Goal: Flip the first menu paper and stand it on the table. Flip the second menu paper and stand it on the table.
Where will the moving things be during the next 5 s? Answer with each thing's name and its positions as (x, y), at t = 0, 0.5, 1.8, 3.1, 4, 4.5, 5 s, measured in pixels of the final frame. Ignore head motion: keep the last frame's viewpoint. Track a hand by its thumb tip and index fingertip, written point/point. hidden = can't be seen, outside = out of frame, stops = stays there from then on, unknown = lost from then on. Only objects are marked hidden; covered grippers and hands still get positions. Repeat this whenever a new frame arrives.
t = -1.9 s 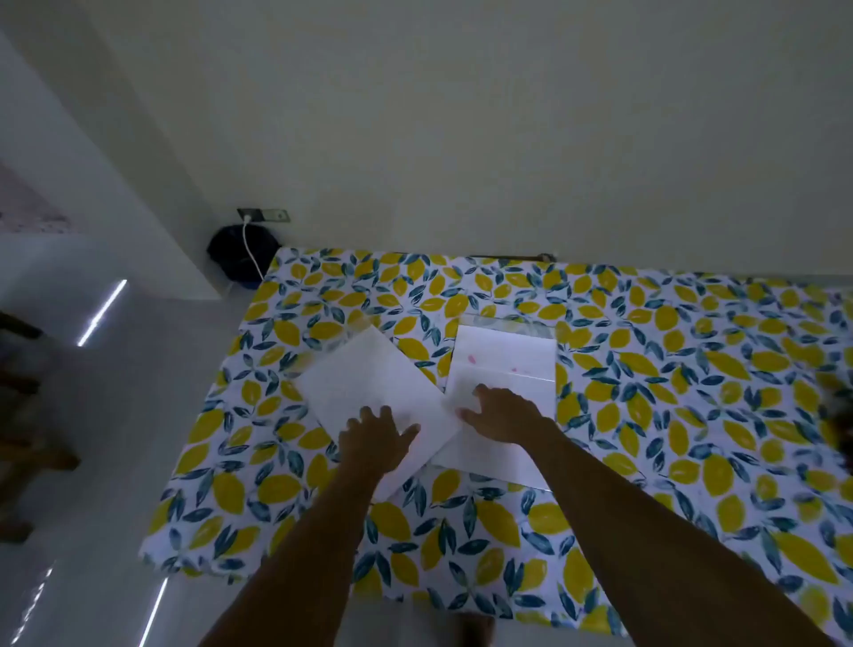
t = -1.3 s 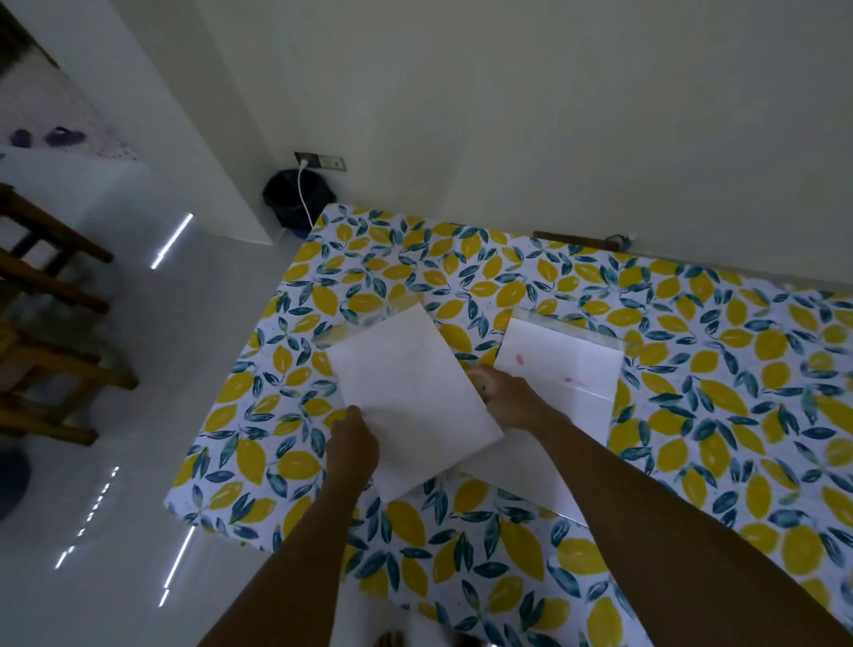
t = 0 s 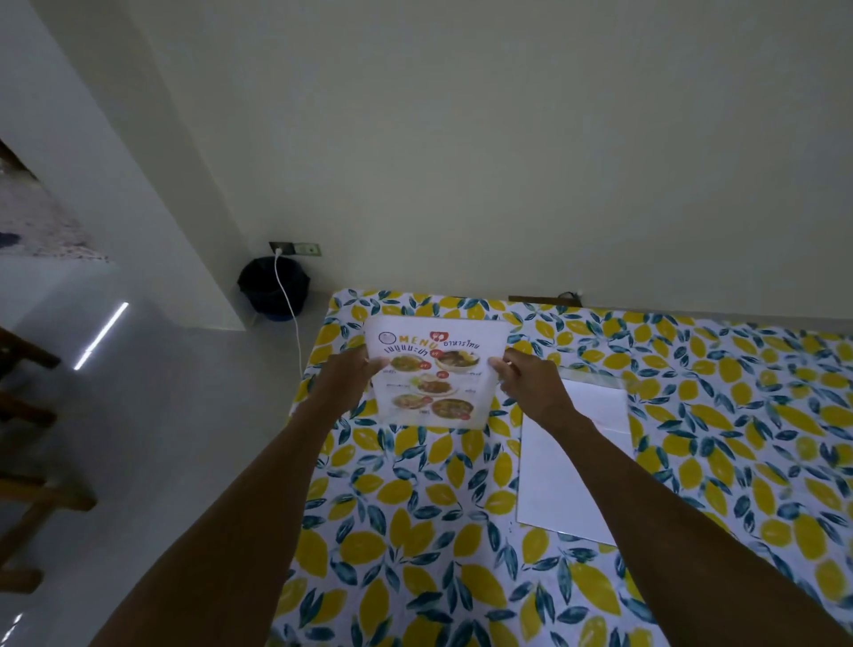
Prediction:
Chinese food menu stand: (576, 454) (576, 454) (576, 454) (605, 447) (608, 405) (590, 380) (581, 370)
left hand: (383, 360)/(375, 366) (388, 342)/(377, 352) (528, 463)/(489, 447) (538, 480)/(556, 465) (558, 383)/(552, 389) (543, 346)/(537, 358) (534, 348)/(530, 354)
right hand: (493, 357)/(506, 375) (487, 345)/(498, 360) (636, 471)/(638, 467) (708, 493)/(691, 471) (700, 408)/(690, 405) (674, 362)/(673, 374) (657, 358)/(662, 369)

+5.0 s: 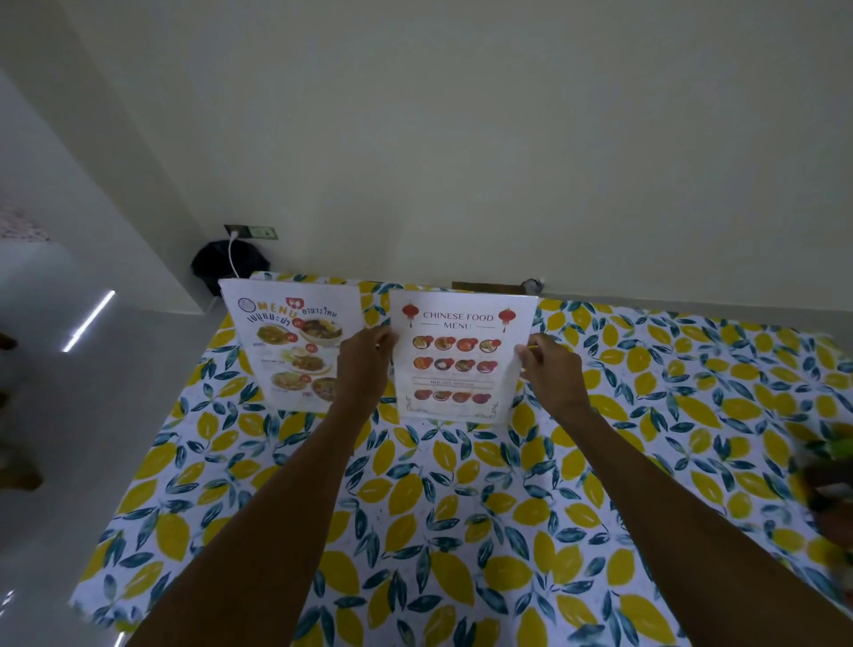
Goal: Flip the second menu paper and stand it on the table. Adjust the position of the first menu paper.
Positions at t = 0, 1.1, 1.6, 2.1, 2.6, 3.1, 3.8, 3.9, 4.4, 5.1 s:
Thai food menu stand: (297, 347) (297, 347) (297, 347) (297, 347) (300, 342) (265, 262) (274, 236) stops
left hand: (392, 334)/(393, 340) (403, 356)/(388, 346) (366, 402)/(346, 392) (264, 393)/(241, 385) (258, 365)/(255, 369) (227, 291)/(216, 303) (237, 263)/(237, 272) (236, 262)/(238, 271) (240, 263)/(239, 270) (236, 272)/(228, 272)
right hand: (521, 346)/(527, 358) (517, 361)/(527, 352) (470, 417)/(482, 404) (356, 399)/(375, 381) (354, 375)/(372, 373) (316, 297)/(335, 295) (312, 270)/(324, 272) (312, 270)/(324, 273) (314, 270)/(327, 273) (323, 275)/(333, 273)

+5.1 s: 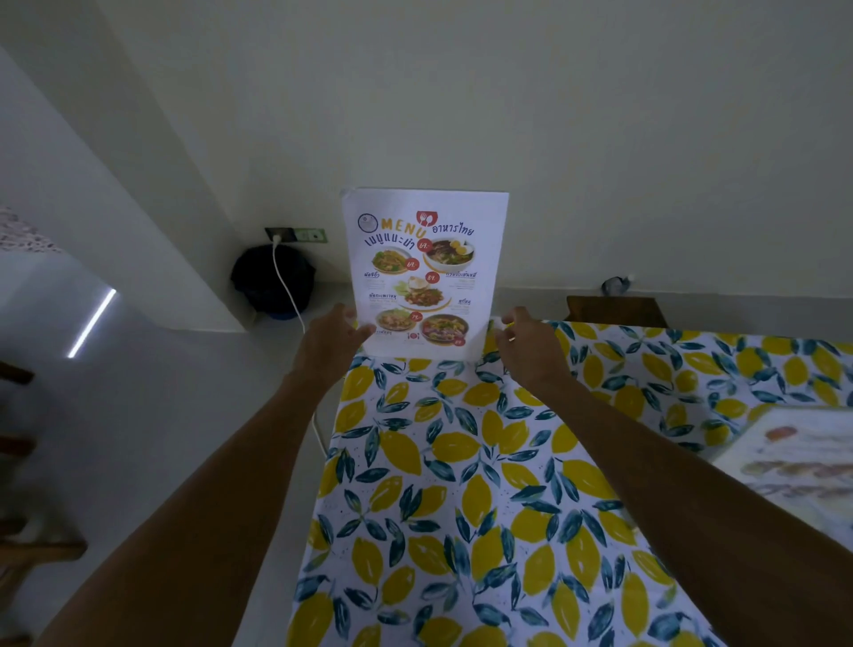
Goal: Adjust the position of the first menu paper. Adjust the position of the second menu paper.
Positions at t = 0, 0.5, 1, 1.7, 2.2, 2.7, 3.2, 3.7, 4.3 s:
Chinese food menu stand: (796, 474) (796, 474) (796, 474) (796, 474) (849, 449) outside outside outside outside
left hand: (370, 326)/(352, 323) (459, 413)/(423, 376) outside/(643, 556) (771, 547)/(669, 472) (799, 498)/(747, 464) outside outside outside outside
right hand: (500, 329)/(508, 323) (532, 430)/(534, 388) outside/(788, 624) outside outside outside outside outside outside

